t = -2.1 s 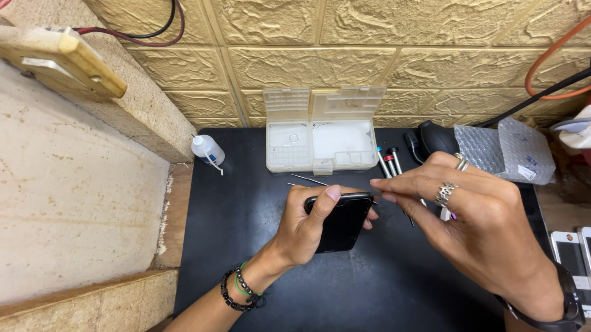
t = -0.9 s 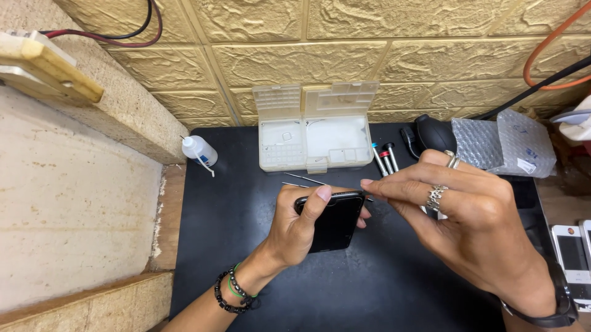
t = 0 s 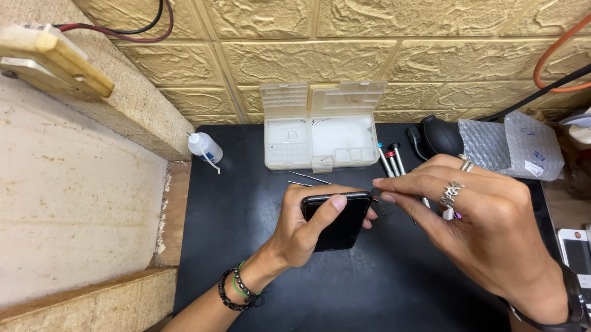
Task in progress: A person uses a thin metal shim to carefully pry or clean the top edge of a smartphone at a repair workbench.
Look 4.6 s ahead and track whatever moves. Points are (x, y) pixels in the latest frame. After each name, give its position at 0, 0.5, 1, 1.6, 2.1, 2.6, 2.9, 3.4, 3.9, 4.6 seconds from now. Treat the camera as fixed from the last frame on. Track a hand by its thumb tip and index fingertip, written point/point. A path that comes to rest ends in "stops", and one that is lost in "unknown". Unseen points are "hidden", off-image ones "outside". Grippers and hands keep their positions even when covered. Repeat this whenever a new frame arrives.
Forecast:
left hand: (343, 196)/(371, 203) (347, 202)/(371, 206) (345, 209)/(372, 202) (346, 206)/(370, 204) (354, 207)/(370, 204) (359, 205)/(369, 206) stops

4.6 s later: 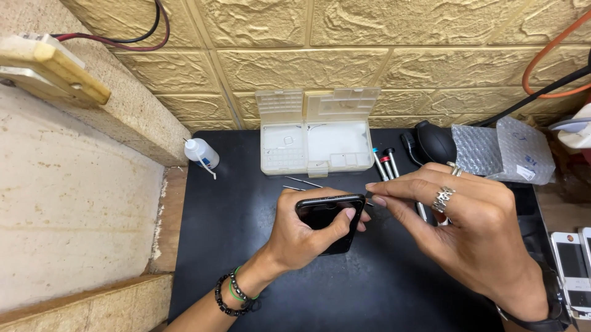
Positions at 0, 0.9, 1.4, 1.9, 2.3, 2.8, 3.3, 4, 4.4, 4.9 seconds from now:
thin metal shim: (373, 195) (369, 196) (371, 195) (368, 198) (367, 200) (370, 196) (385, 191) (376, 194) (374, 197) (385, 186)
right hand: (378, 200)/(373, 187) (374, 203)/(366, 188) (374, 202)/(369, 187) (377, 210)/(371, 200) (380, 209)/(363, 194) (382, 203)/(367, 191) (374, 198)/(370, 189) (377, 200)/(372, 186) (375, 202)/(367, 189) (383, 190)/(379, 182)

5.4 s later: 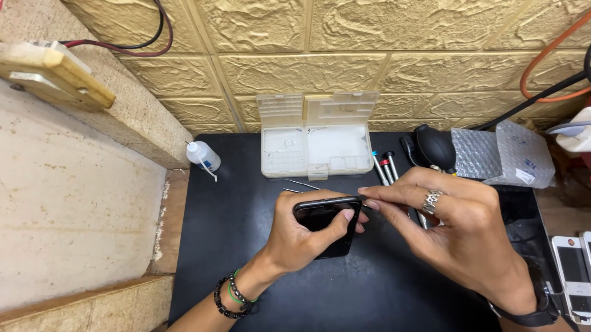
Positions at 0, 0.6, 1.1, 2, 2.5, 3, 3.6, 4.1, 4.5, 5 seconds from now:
thin metal shim: (368, 198) (368, 200) (369, 197) (372, 196) (368, 202) (368, 200) (368, 200) (365, 202) (360, 198) (375, 188)
left hand: (355, 211)/(364, 213) (355, 214)/(362, 216) (355, 212)/(365, 211) (329, 193)/(359, 211) (332, 192)/(363, 208) (332, 191)/(362, 213) (332, 194)/(363, 209) stops
right hand: (373, 206)/(365, 188) (375, 202)/(361, 191) (371, 204)/(363, 189) (367, 199)/(359, 194) (375, 209)/(366, 194) (371, 207)/(366, 195) (373, 206)/(366, 193) (372, 214)/(362, 197) (366, 199)/(356, 196) (362, 202)/(353, 198)

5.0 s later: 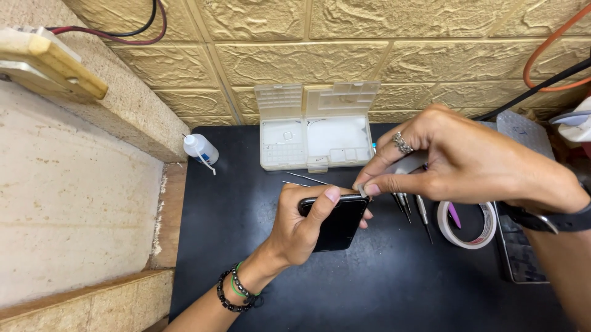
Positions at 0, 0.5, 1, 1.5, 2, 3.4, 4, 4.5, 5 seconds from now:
thin metal shim: (378, 180) (363, 197) (366, 187) (372, 191) (367, 195) (371, 202) (370, 185) (371, 195) (369, 198)
right hand: (365, 194)/(355, 190) (372, 204)/(353, 189) (360, 193)/(351, 189) (383, 191)/(362, 187) (379, 197)/(364, 188) (374, 199)/(371, 197) (368, 190)/(361, 185) (375, 194)/(374, 191) (371, 197)/(368, 193)

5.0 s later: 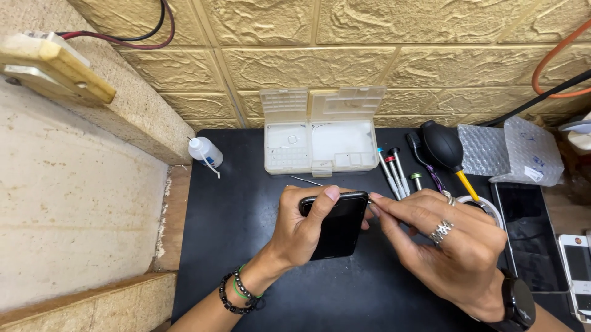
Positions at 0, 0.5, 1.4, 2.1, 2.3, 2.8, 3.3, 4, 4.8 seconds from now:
black smartphone: (335, 225) (335, 225) (335, 228) (336, 226) (335, 226) (331, 221) (324, 209) (332, 202) (334, 206)
thin metal shim: (374, 203) (374, 202) (378, 199) (387, 190) (387, 195) (387, 195) (382, 186) (386, 192) (382, 201)
left hand: (337, 187)/(367, 205) (337, 188)/(366, 206) (337, 191)/(366, 211) (338, 190)/(366, 209) (339, 189)/(366, 211) (331, 187)/(362, 201) (337, 180)/(343, 179) (359, 205)/(364, 188) (361, 210)/(362, 190)
right hand: (376, 202)/(373, 198) (377, 200)/(377, 198) (379, 204)/(373, 198) (392, 194)/(382, 185) (395, 198)/(388, 188) (395, 193)/(390, 188) (388, 184)/(385, 183) (397, 190)/(392, 188) (393, 200)/(385, 196)

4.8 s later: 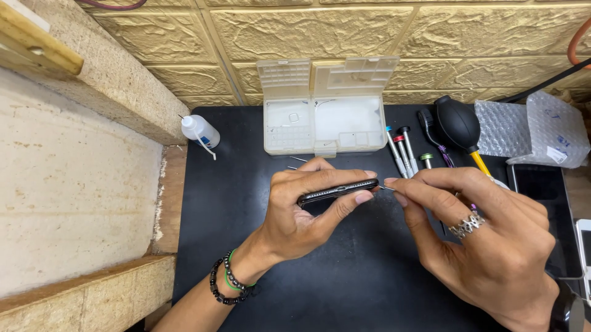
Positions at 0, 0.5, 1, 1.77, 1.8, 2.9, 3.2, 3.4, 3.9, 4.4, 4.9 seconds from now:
black smartphone: (338, 193) (339, 207) (343, 220) (339, 214) stops
thin metal shim: (392, 188) (388, 187) (375, 180) (386, 183) (386, 183) (384, 181) (385, 186) (385, 187) (382, 182) (377, 190) (380, 178)
left hand: (368, 197)/(369, 175) (366, 188)/(375, 182) (340, 170)/(377, 193) (337, 166)/(378, 185) (338, 166)/(378, 185) (336, 171)/(374, 190) (339, 172)/(376, 189) (340, 172)/(378, 187) (336, 170)/(374, 191) (337, 171)/(375, 186) (333, 167)/(370, 186)
right hand: (404, 187)/(396, 183) (404, 185)/(390, 180) (398, 183)/(377, 170) (402, 181)/(389, 173) (402, 181)/(389, 174) (393, 185)/(387, 166) (396, 185)/(388, 178) (399, 189)/(388, 180) (387, 184)/(384, 167) (387, 191)/(376, 179) (389, 182)/(383, 165)

